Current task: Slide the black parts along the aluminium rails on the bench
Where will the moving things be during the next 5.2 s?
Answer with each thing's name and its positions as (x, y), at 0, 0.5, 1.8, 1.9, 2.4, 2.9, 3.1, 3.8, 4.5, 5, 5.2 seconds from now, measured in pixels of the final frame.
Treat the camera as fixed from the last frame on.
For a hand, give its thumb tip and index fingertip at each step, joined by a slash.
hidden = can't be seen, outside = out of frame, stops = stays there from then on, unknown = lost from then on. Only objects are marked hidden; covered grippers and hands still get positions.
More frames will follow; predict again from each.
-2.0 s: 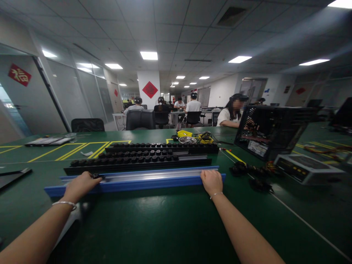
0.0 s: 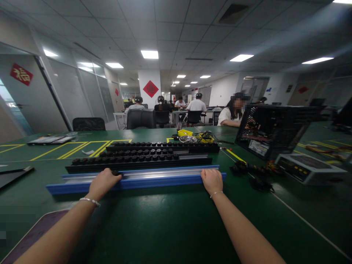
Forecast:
small black slider part: (116, 173) (123, 173) (124, 173) (124, 173) (124, 174) (128, 174) (129, 174) (132, 174) (136, 174) (140, 174) (141, 173)
left hand: (122, 174)/(113, 176) (129, 174)/(119, 175) (128, 174)/(122, 175) (128, 174)/(122, 175) (128, 174)/(122, 176) (133, 173)/(126, 176) (135, 173)/(128, 176) (137, 173)/(130, 176) (139, 174)/(133, 176) (142, 175)/(137, 176) (143, 176)/(138, 176)

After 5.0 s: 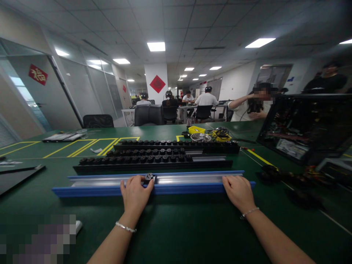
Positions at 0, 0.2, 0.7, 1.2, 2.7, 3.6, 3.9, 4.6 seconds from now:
small black slider part: (149, 178) (151, 178) (156, 178) (160, 178) (167, 178) (171, 178) (173, 178) (175, 177)
left hand: (152, 181)/(146, 181) (153, 181)/(148, 181) (156, 183)/(151, 180) (158, 184)/(155, 180) (164, 192)/(164, 182) (166, 194)/(168, 182) stops
right hand: (223, 177)/(225, 188) (224, 177)/(224, 186) (223, 178)/(221, 173) (224, 178)/(220, 173) (223, 178)/(220, 173) (218, 179)/(215, 173) (184, 183)/(183, 175) (173, 178)/(174, 173)

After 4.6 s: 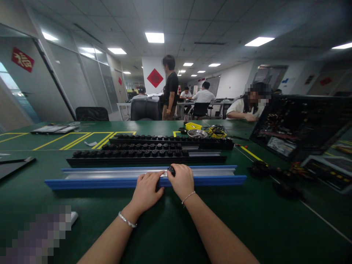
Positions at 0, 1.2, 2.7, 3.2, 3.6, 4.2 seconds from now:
small black slider part: (172, 171) (180, 170) (193, 170) (197, 171) (201, 171) (207, 170)
right hand: (170, 171)/(170, 167) (178, 171)/(178, 168) (191, 170)/(194, 165) (195, 171)/(199, 170) (198, 171)/(202, 170) (205, 170)/(209, 169)

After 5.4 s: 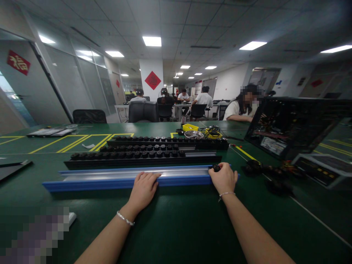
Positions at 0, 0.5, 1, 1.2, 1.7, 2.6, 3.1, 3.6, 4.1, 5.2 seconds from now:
small black slider part: (217, 168) (219, 168) (222, 167) (223, 168) (229, 168) (235, 168) (245, 169) (250, 169) hidden hidden
blue aluminium rail: (148, 179) (148, 179) (148, 179) (148, 179) (148, 179) (148, 179) (148, 179) (148, 179) (148, 179) (147, 165)
small black slider part: (181, 154) (181, 154) (181, 154) (181, 154) (181, 154) (181, 154) (181, 154) (181, 154) (181, 154) (189, 155)
left hand: (156, 182)/(161, 175) (156, 182)/(161, 176) (156, 182)/(161, 176) (156, 182)/(161, 176) (156, 183)/(161, 176) (156, 183)/(161, 176) (156, 183)/(161, 176) (156, 182)/(161, 177) (158, 179)/(161, 174) (154, 167)/(156, 165)
right hand: (213, 169)/(218, 167) (216, 169)/(221, 166) (219, 169)/(225, 165) (220, 169)/(226, 165) (225, 168)/(231, 165) (232, 168)/(236, 165) (241, 169)/(247, 167) (245, 170)/(249, 166) (188, 163)/(189, 160) (197, 163)/(200, 165)

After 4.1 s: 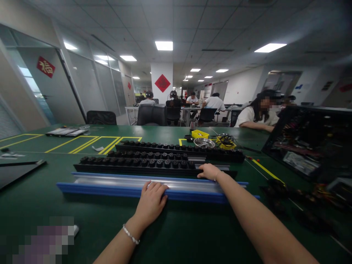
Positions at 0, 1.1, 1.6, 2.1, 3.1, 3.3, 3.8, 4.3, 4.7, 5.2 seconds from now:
blue aluminium rail: (157, 188) (154, 175) stops
black rail filled with black parts: (156, 168) (157, 170) (157, 188) (157, 198) (146, 194) stops
small black slider part: (191, 165) (202, 170) (202, 186) (199, 194) (190, 188) (191, 188) (196, 188) (202, 188) stops
left hand: (165, 195)/(170, 190) (162, 179)/(163, 176) (162, 213)/(162, 196) (155, 214)/(158, 212) (174, 197)/(176, 196) stops
right hand: (199, 176)/(199, 173) (210, 180)/(214, 183) (212, 199)/(216, 201) (210, 207)/(214, 210) (187, 189)/(190, 183) (189, 189)/(191, 183) (194, 188)/(196, 183) (201, 189)/(202, 184) stops

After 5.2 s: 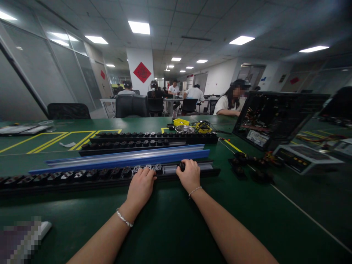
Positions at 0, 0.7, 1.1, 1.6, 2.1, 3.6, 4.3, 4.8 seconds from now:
small black slider part: (182, 166) (189, 165) (192, 165) (193, 165) (193, 165) (200, 164) (204, 164) (208, 163)
right hand: (180, 167)/(182, 163) (187, 166)/(188, 162) (190, 166)/(191, 162) (190, 166)/(192, 162) (191, 165)/(193, 161) (197, 165)/(200, 162) (202, 164)/(204, 161) (205, 163)/(208, 160)

